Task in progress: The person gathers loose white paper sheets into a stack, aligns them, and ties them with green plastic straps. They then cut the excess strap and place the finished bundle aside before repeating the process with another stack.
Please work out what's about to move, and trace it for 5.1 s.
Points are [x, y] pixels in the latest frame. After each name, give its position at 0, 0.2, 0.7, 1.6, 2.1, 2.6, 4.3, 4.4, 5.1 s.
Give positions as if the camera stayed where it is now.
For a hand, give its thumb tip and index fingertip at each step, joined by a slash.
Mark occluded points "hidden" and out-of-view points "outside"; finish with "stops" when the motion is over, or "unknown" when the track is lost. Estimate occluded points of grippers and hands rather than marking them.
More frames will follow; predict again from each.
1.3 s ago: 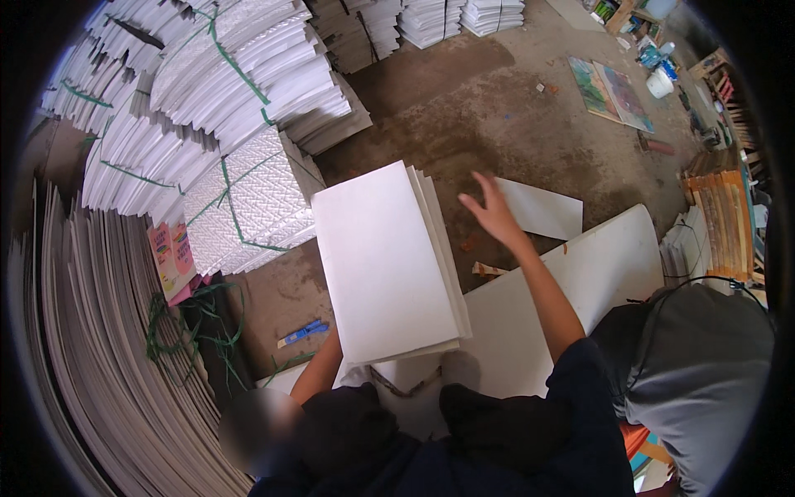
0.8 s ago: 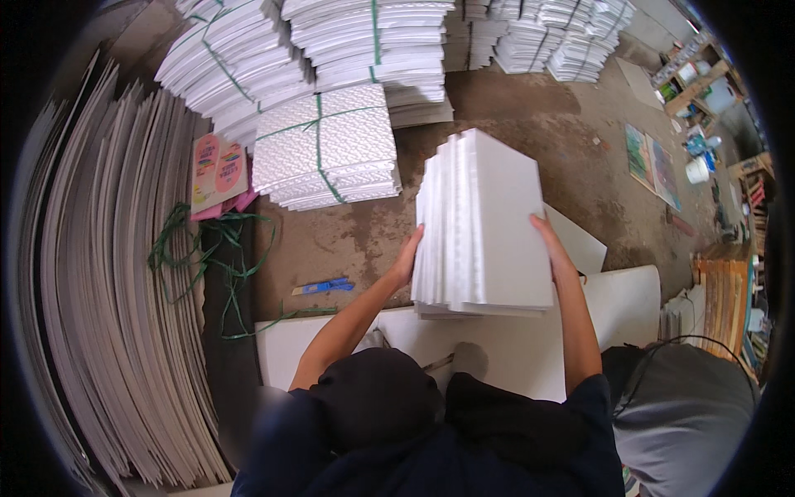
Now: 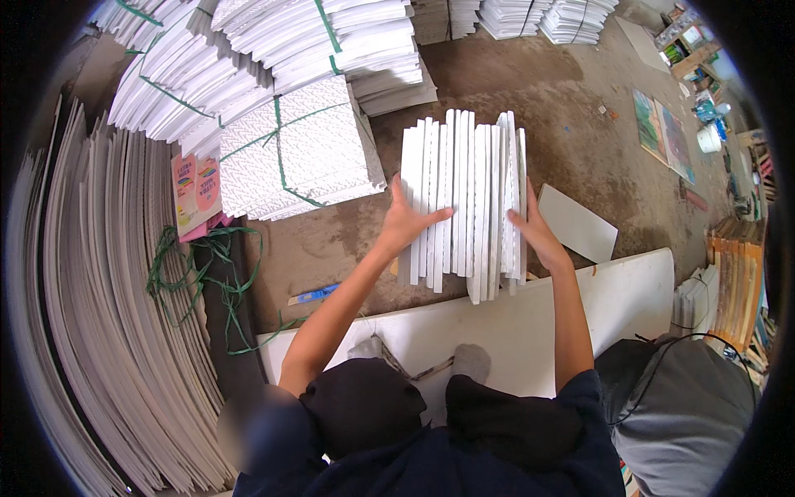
stack of loose white sheets: [463, 203] [465, 205] [480, 190] [471, 166] [511, 195] [504, 193] [445, 212] stops
left hand: [451, 212]/[396, 176] [440, 190]/[406, 177] [444, 218]/[393, 148] [433, 244]/[411, 196] [432, 193]/[441, 196] [440, 187]/[417, 172] [263, 303]/[255, 291] [260, 305]/[252, 293] [256, 292]/[247, 286]
right hand: [507, 209]/[528, 181] [501, 210]/[531, 180] [506, 240]/[570, 178] [493, 242]/[533, 191] [476, 224]/[497, 178] [569, 166]/[571, 150] [301, 281]/[305, 276] [295, 283]/[298, 278] [267, 281]/[266, 275]

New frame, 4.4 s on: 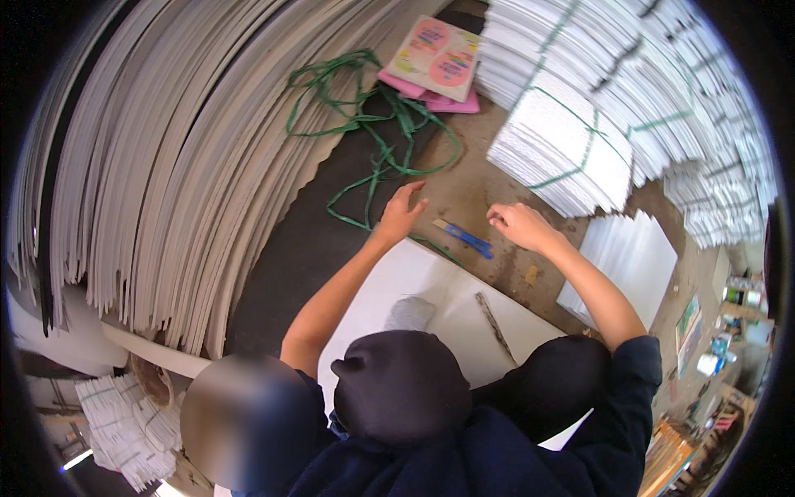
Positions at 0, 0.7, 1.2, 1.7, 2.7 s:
tangled green plastic strap: [370, 119] [370, 119] [383, 125] [404, 135] [449, 138]
left hand: [426, 202]/[421, 184] [406, 184]/[405, 172] [368, 153]/[376, 163] [370, 157]/[362, 121] [510, 43]/[507, 50]
right hand: [495, 220]/[493, 218] [422, 185]/[424, 179] [476, 190]/[484, 194] [596, 88]/[606, 118] [628, 104]/[640, 90]

